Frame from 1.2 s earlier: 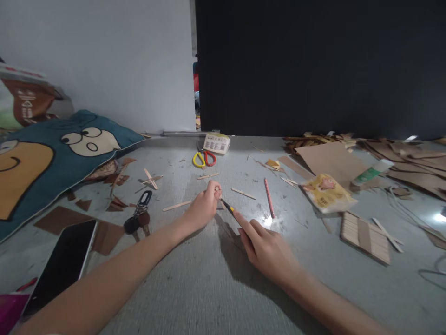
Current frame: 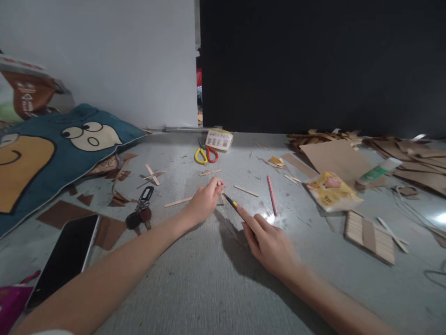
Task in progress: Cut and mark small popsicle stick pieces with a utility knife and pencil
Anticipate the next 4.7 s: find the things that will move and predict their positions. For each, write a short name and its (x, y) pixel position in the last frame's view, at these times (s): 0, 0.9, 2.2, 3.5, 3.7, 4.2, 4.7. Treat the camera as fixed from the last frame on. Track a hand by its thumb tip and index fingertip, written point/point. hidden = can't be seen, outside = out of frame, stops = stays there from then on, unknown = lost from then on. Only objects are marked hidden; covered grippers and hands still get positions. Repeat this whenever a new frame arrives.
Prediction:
small popsicle stick piece: (222, 198) (225, 197) (226, 189) (227, 182) stops
left hand: (222, 186)/(222, 190) (226, 200)/(232, 183) (228, 196)/(229, 195) stops
right hand: (245, 227)/(236, 206) (247, 225)/(238, 207) (248, 222)/(239, 204) (251, 225)/(243, 200) (250, 224)/(242, 201) stops

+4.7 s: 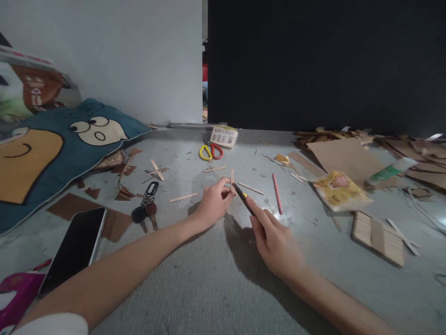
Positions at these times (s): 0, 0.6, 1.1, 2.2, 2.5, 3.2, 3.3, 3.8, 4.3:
yellow and black utility knife: (248, 206) (251, 209) (252, 206) (260, 201) (262, 199) (256, 206) (256, 206) (252, 209) (248, 208)
left hand: (234, 192)/(234, 188) (234, 192)/(232, 190) (237, 186)/(229, 184) (241, 188)/(229, 184) (241, 186)/(233, 185) (238, 188)/(233, 191) stops
right hand: (253, 220)/(245, 199) (253, 220)/(247, 203) (256, 223)/(250, 199) (263, 214)/(259, 198) (265, 211)/(260, 197) (260, 219)/(253, 197) (260, 219)/(253, 197) (256, 222)/(250, 199) (249, 225)/(244, 199)

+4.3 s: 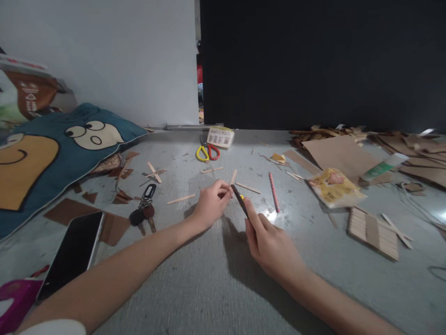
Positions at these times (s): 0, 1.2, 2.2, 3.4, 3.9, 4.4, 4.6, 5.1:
yellow and black utility knife: (245, 207) (248, 206) (250, 208) (288, 197) (275, 220) (274, 220) (305, 209) (291, 207)
small popsicle stick piece: (233, 180) (232, 177) (233, 178) (244, 208) (252, 206) (249, 225) (243, 219) (241, 214)
left hand: (235, 190)/(230, 194) (234, 187)/(230, 188) (233, 188)/(231, 189) (237, 199)/(237, 207) (243, 204)/(243, 211) (236, 213)/(236, 223) (240, 208)/(235, 215) (247, 217)/(242, 206)
right hand: (247, 224)/(241, 199) (253, 223)/(248, 196) (255, 219)/(247, 201) (282, 195)/(279, 193) (263, 211)/(254, 207) (263, 211)/(252, 210) (285, 194)/(275, 192) (268, 207)/(270, 213)

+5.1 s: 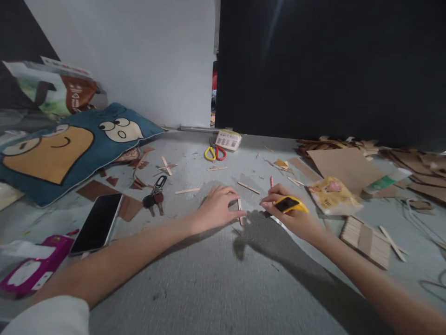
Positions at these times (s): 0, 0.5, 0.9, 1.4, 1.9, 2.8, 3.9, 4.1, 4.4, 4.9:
yellow and black utility knife: (284, 206) (272, 194) (272, 200) (272, 203) (272, 203) (269, 201) (270, 205) stops
left hand: (245, 212)/(241, 203) (239, 221)/(242, 207) (241, 225)/(243, 205) (241, 225)/(243, 206) (242, 225)/(244, 205) (244, 224)/(243, 208) (245, 227)/(243, 204) (249, 226)/(243, 202) (243, 223)/(245, 206) (246, 223)/(243, 202)
right hand: (263, 203)/(265, 210) (250, 195)/(249, 200) (248, 197)/(249, 207) (248, 198)/(248, 207) (248, 199)/(247, 207) (243, 200)/(252, 213) (245, 200)/(251, 215) stops

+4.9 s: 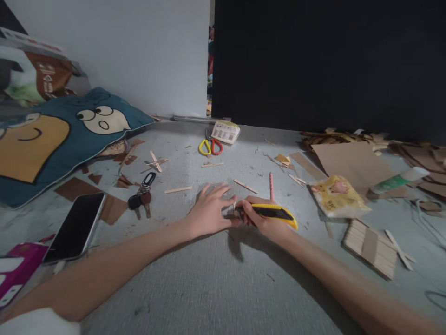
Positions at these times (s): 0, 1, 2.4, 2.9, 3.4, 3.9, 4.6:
yellow and black utility knife: (267, 212) (269, 217) (268, 209) (269, 204) (272, 201) (268, 211) (266, 212)
right hand: (241, 203)/(245, 218) (242, 205)/(242, 220) (240, 202)/(242, 215) (241, 198)/(241, 213) (246, 193)/(241, 203) (241, 202)/(244, 219) (238, 201)/(238, 215)

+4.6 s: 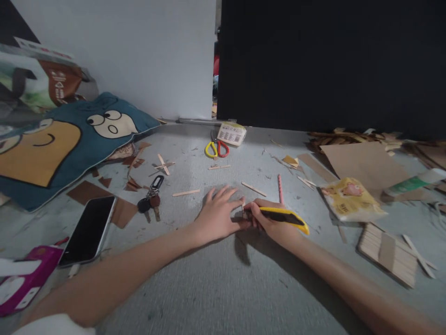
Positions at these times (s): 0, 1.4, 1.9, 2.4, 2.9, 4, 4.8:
yellow and black utility knife: (277, 215) (285, 210) (279, 218) (279, 222) stops
right hand: (248, 204)/(248, 217) (256, 198)/(248, 207) (251, 205)/(253, 222) (253, 208)/(249, 218) (254, 207)/(249, 217) (252, 210)/(246, 216) (251, 211)/(247, 221)

